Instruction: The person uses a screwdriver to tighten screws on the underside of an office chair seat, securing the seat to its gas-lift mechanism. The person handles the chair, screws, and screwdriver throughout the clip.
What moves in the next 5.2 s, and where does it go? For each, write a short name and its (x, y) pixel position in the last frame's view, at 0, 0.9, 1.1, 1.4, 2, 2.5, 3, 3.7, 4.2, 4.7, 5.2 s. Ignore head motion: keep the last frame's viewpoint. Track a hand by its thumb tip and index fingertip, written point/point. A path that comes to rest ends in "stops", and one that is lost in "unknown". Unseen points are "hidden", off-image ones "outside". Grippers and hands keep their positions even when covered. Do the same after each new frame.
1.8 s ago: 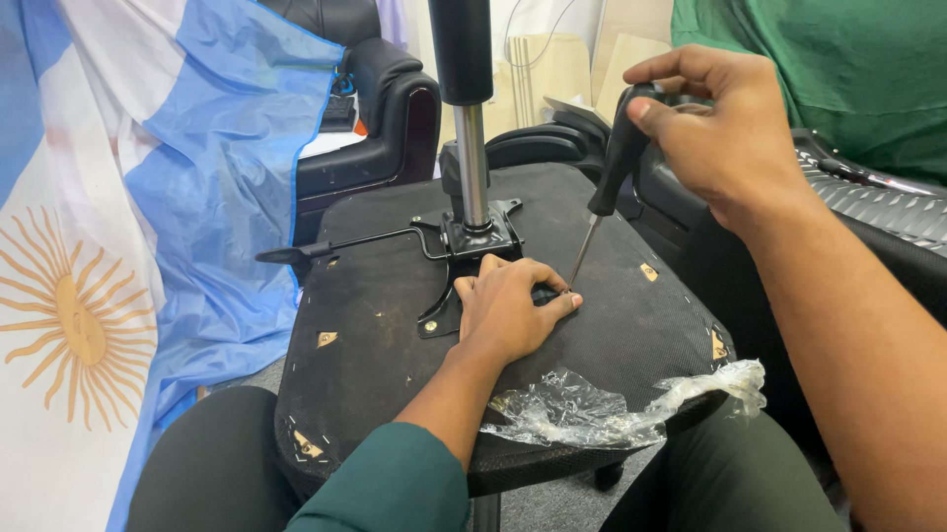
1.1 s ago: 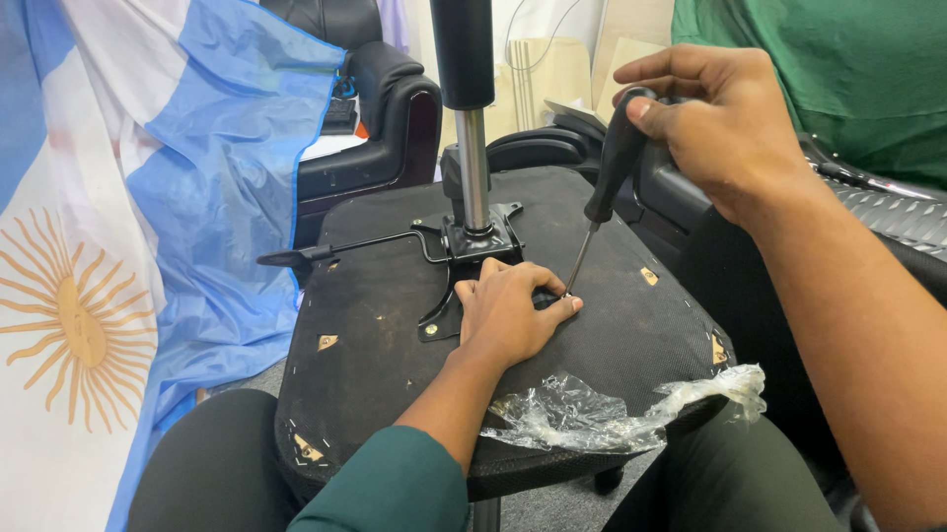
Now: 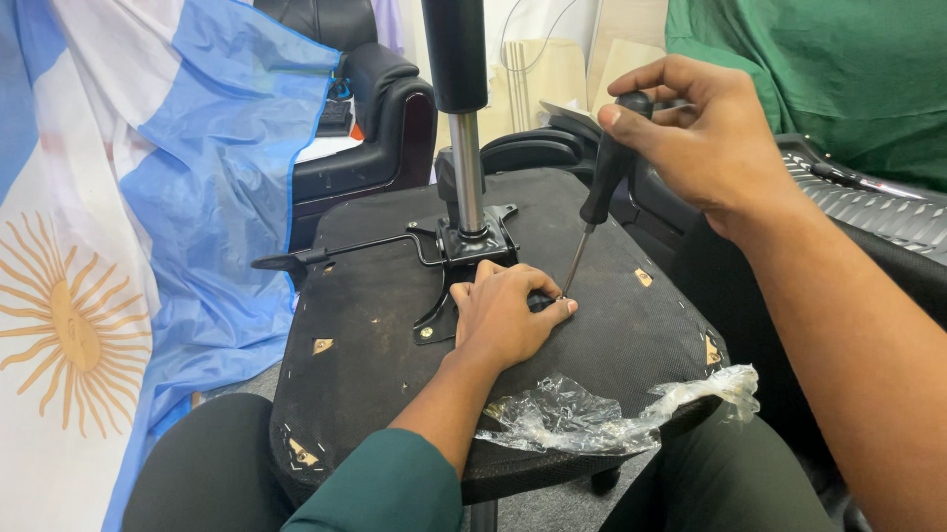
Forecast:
black-handled screwdriver: (596, 202) (602, 200) (599, 202) (610, 204) (604, 201) (607, 202) (609, 202) (610, 202) (617, 202) (621, 203) (622, 193)
right hand: (611, 121)/(616, 97) (621, 120)/(621, 93) (627, 123)/(618, 91) (633, 123)/(638, 78) (625, 118)/(627, 91) (639, 122)/(632, 93) (636, 128)/(637, 97) (632, 130)/(633, 101) (650, 127)/(641, 89) (637, 142)/(641, 107) (647, 162)/(680, 151)

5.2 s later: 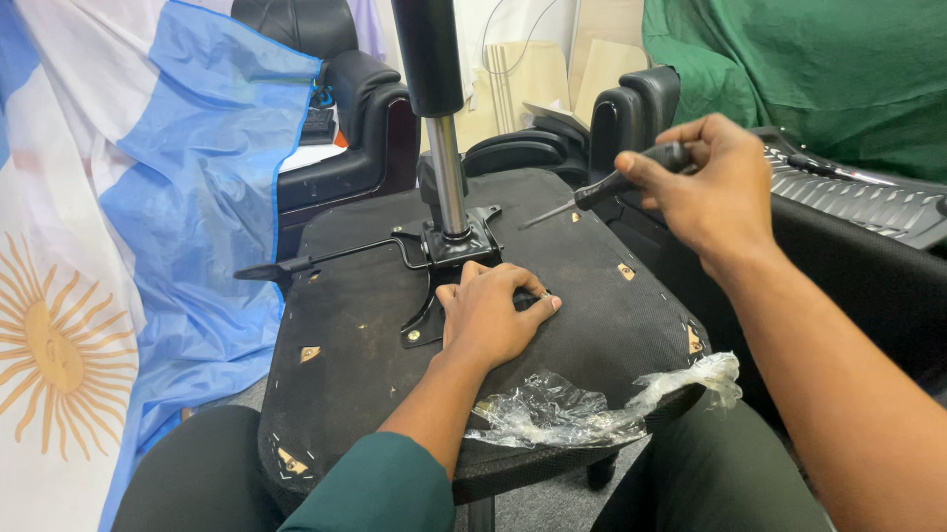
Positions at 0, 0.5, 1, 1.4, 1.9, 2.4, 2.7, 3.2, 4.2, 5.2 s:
black-handled screwdriver: (599, 191) (561, 268) (555, 269) (555, 272) (515, 244) stops
small brass screw: (547, 294) (550, 293) (551, 294) (547, 285) (543, 289) (545, 291) (556, 309) (599, 297) (913, 380) outside
left hand: (561, 310)/(540, 304) (561, 309)/(544, 303) (555, 299)/(541, 298) (554, 292)/(545, 291) (541, 295)/(537, 287) (547, 291)/(549, 284) (557, 313)/(554, 307) (575, 309)/(578, 303) (917, 347)/(907, 352) (891, 386)/(886, 403)
right hand: (625, 160)/(658, 147) (574, 292)/(603, 268) (569, 296)/(586, 268) (569, 301)/(583, 274) (570, 297)/(572, 278) (552, 304)/(546, 275) (559, 318)/(554, 295) (609, 318)/(606, 297) (944, 396)/outside outside

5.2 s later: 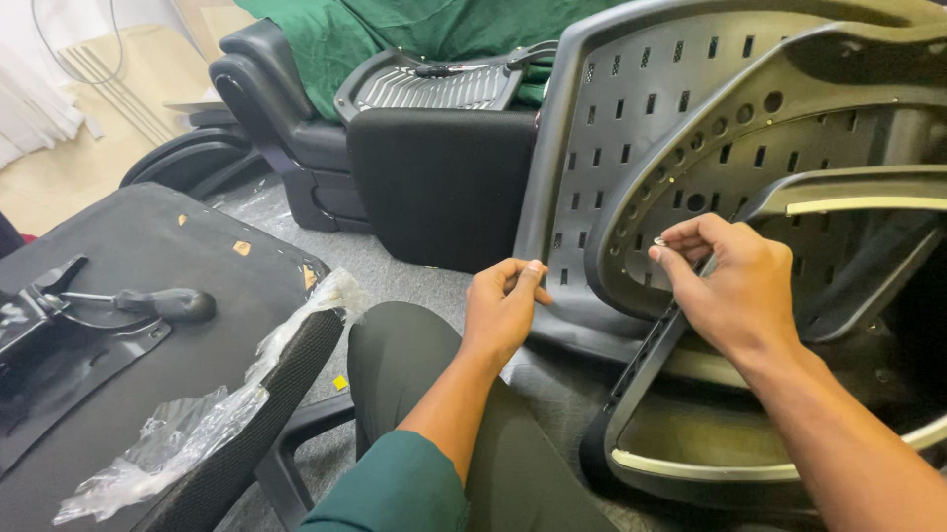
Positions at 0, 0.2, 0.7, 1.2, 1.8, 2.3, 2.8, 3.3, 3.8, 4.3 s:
black-handled screwdriver: (142, 301) (142, 301) (142, 301) (142, 301) (142, 301) (142, 301) (142, 301) (142, 301) (192, 299) (158, 280)
black office chair seat with gas lift: (118, 369) (118, 369) (118, 369) (118, 369) (118, 369) (118, 369) (118, 369) (118, 369) (159, 382) (160, 383)
small brass screw: (658, 242) (677, 251) (720, 321) (694, 339) (694, 339) (694, 339) hidden hidden hidden hidden
left hand: (537, 263)/(546, 275) (538, 267)/(545, 278) (541, 267)/(550, 281) (538, 269)/(546, 283) (527, 295)/(531, 260) (404, 271)/(407, 262) (279, 284)/(288, 273) (113, 357)/(104, 340) (99, 411)/(95, 405) (126, 411)/(111, 398)
right hand: (659, 249)/(668, 236) (683, 259)/(688, 242) (726, 326)/(729, 314) (737, 321)/(732, 307) (673, 272)/(668, 256) (520, 279)/(508, 267) (397, 294)/(385, 283) (280, 308)/(272, 285) (256, 316)/(262, 270) (210, 263)/(229, 234)

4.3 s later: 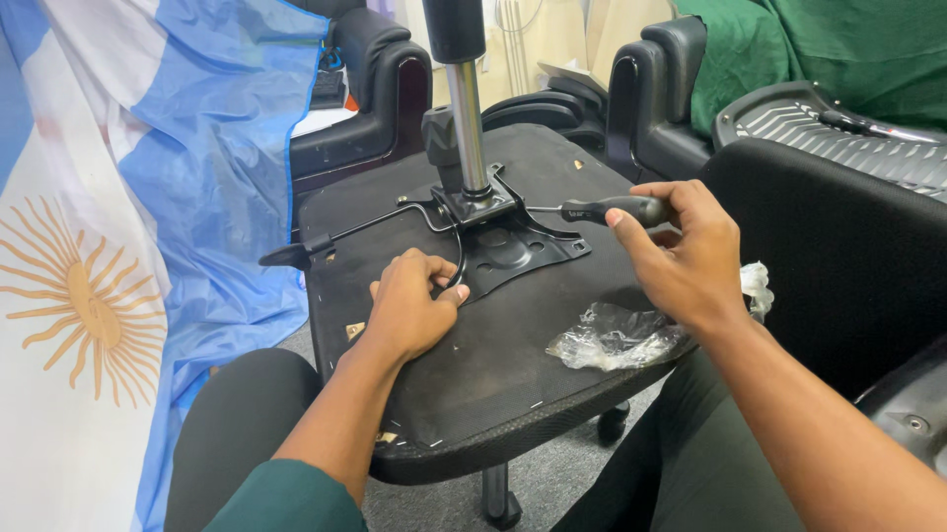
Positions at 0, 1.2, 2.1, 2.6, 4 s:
black-handled screwdriver: (595, 211) (572, 215) (547, 210) (529, 202) (523, 211)
small brass screw: (379, 296) (379, 296) (527, 296) stops
left hand: (464, 292)/(454, 276) (525, 292)/(522, 282) (525, 303)/(525, 287) (523, 299)/(523, 288) (513, 301)/(516, 285)
right hand: (615, 213)/(635, 195) (565, 182)/(608, 123) (514, 174)/(564, 104) (503, 165)/(548, 86) (490, 160)/(531, 88)

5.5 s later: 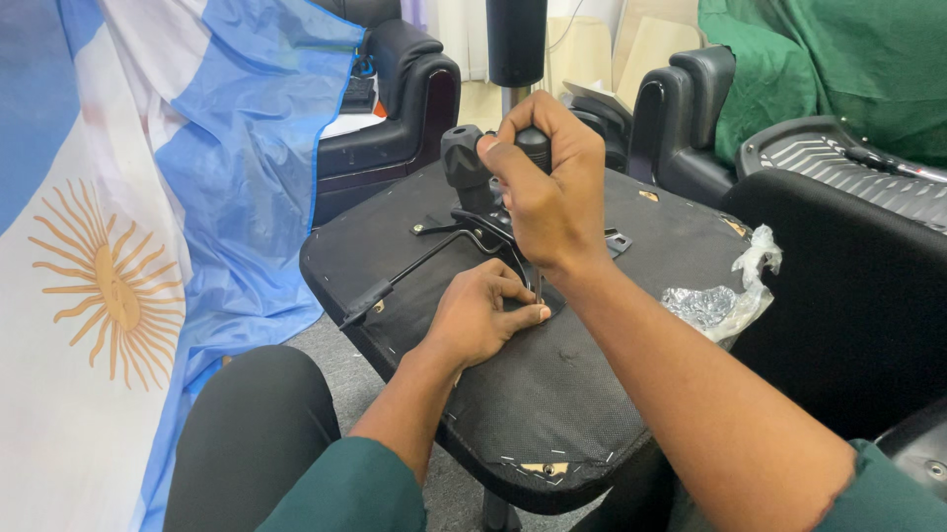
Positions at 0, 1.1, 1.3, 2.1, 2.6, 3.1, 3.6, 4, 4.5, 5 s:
black-handled screwdriver: (536, 222) (540, 227) (530, 217) (532, 221) (558, 213) (552, 218) (554, 219) (548, 223) (555, 222) (557, 218)
right hand: (486, 141)/(504, 157) (519, 86)/(522, 146) (501, 87)/(490, 138) (521, 135)/(526, 127) (531, 127)/(599, 137) (559, 186)/(547, 177) (572, 199)/(557, 179) (562, 215)/(530, 191) (561, 211)/(550, 191) (572, 188)/(583, 162)

